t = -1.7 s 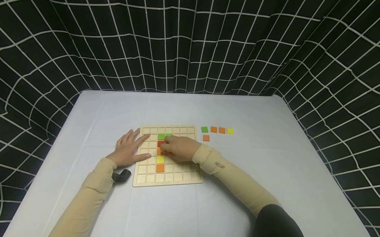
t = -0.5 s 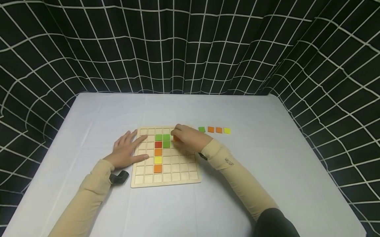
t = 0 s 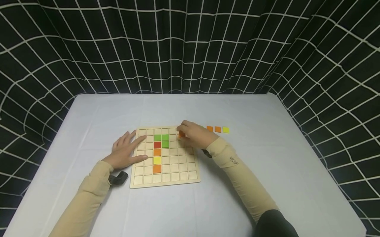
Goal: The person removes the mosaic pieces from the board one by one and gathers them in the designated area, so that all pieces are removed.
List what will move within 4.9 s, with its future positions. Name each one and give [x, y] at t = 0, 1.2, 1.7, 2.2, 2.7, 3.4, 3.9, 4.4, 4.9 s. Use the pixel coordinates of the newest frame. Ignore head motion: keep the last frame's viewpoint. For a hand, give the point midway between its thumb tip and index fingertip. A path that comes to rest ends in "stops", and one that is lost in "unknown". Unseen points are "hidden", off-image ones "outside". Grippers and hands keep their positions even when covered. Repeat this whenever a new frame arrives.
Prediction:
orange square tile: [182, 134] [192, 130] [197, 128] [201, 128] [204, 128] [209, 130] [210, 132] [209, 134] [209, 135]
right hand: [183, 136] [193, 131] [199, 130] [202, 131] [205, 130] [209, 131] [213, 134] stops

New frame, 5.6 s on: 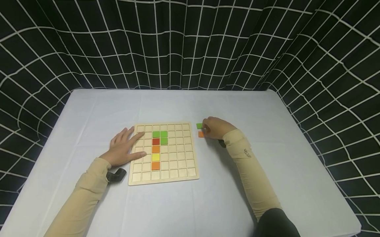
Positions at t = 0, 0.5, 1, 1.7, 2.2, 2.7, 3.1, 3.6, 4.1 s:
right hand: [209, 133] [190, 129] [175, 131] [161, 135] [159, 135] [157, 134] [157, 137] [157, 136] [158, 134]

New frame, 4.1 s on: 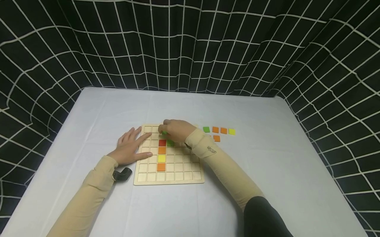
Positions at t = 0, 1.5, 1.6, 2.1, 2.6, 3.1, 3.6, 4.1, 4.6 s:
green square tile: [164, 134] [195, 132] [196, 131] [201, 129] [206, 128] [210, 127] [216, 127] [220, 129] [223, 132]
right hand: [165, 135] [195, 135] [196, 135] [201, 132] [206, 130] [210, 131] [216, 130] [221, 133] [226, 134]

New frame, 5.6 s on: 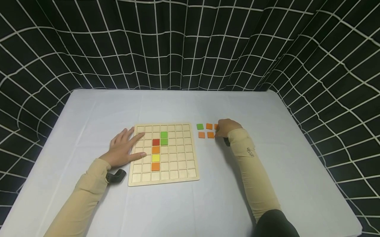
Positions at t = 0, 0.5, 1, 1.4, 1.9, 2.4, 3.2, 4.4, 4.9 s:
right hand: [222, 134] [222, 135] [221, 130] [214, 122] [192, 132] [176, 150] [158, 168] stops

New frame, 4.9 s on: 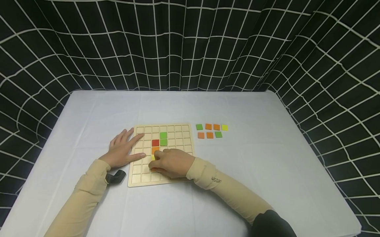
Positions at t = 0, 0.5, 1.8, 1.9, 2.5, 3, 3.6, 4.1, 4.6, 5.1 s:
orange square tile: [154, 169] [155, 168] [165, 156] [168, 154] [178, 141] [190, 131] [202, 126] [209, 125] [217, 128] [223, 130]
right hand: [156, 170] [158, 170] [166, 158] [168, 155] [180, 145] [194, 136] [203, 133] [210, 130] [218, 131] [223, 132]

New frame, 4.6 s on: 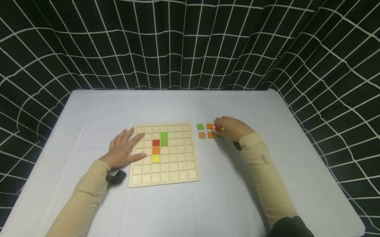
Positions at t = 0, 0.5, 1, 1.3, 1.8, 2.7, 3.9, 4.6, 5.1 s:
orange square tile: [218, 128] [224, 129] [227, 131] [227, 132] [228, 133] hidden hidden [227, 135] [227, 135]
right hand: [219, 131] [224, 132] [229, 134] [230, 136] [230, 136] [219, 131] [186, 129] [172, 132] [167, 134]

